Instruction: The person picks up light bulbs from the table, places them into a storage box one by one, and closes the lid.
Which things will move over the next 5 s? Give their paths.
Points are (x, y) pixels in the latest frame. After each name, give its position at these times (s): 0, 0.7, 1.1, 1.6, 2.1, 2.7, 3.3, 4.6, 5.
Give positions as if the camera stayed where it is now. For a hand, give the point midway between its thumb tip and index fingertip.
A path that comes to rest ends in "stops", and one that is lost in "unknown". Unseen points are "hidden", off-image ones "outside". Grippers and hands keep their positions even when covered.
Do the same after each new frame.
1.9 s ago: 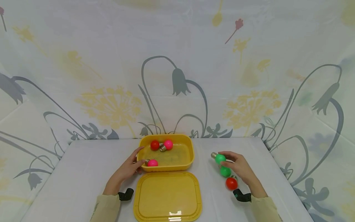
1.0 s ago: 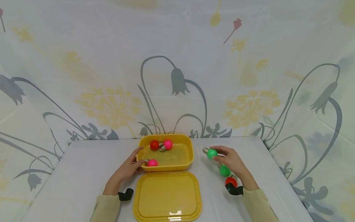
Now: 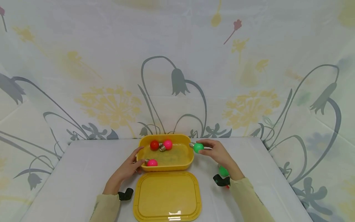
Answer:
green light bulb: (198, 147) (189, 145) (184, 144) (179, 142) (175, 141) (170, 142) (166, 146) (166, 155) (167, 156)
right hand: (199, 146) (190, 145) (185, 143) (180, 141) (175, 139) (171, 141) (167, 144) (167, 152) (168, 153)

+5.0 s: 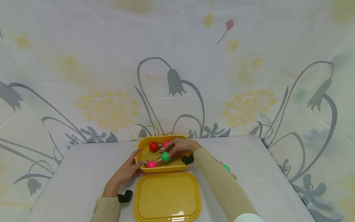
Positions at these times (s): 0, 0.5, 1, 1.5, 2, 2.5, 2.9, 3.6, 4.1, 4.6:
right hand: (167, 154) (166, 155) (167, 157) (166, 155) (166, 151) (166, 147) (170, 144) (183, 144) (192, 145) (202, 149)

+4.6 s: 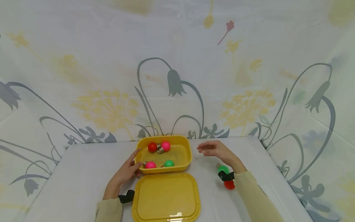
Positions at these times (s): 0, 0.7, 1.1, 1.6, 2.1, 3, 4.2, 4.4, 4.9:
right hand: (202, 149) (216, 156) (221, 160) (225, 164) (225, 166) (223, 169) stops

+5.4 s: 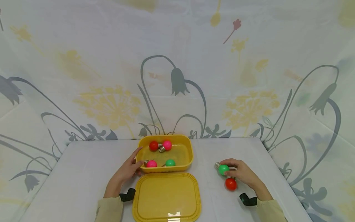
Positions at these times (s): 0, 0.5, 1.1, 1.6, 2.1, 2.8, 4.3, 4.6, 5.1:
green light bulb: (223, 170) (223, 169) (222, 168) (220, 166) (218, 166) (216, 165) (206, 161) (203, 161) (200, 158)
right hand: (222, 167) (222, 167) (221, 166) (219, 165) (217, 165) (216, 164) (206, 160) (203, 159) (199, 156)

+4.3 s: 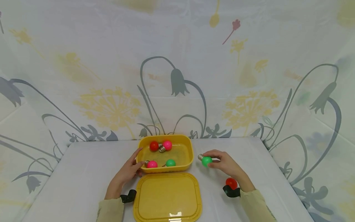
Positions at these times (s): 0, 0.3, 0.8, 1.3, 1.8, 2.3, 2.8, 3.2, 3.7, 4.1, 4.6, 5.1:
green light bulb: (206, 161) (203, 160) (200, 158) (194, 155) (190, 152) (184, 148) (179, 146) (175, 145) (174, 144) (174, 147) (175, 149) (175, 150)
right hand: (206, 159) (203, 159) (200, 156) (194, 153) (190, 150) (185, 147) (180, 144) (176, 142) (176, 142) (175, 143) (176, 146) (176, 148)

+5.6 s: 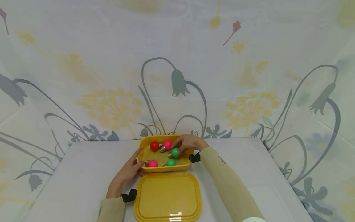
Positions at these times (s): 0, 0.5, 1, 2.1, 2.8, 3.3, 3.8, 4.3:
right hand: (175, 151) (174, 153) (173, 151) (174, 145) (180, 139) (188, 140) (200, 142) (217, 150)

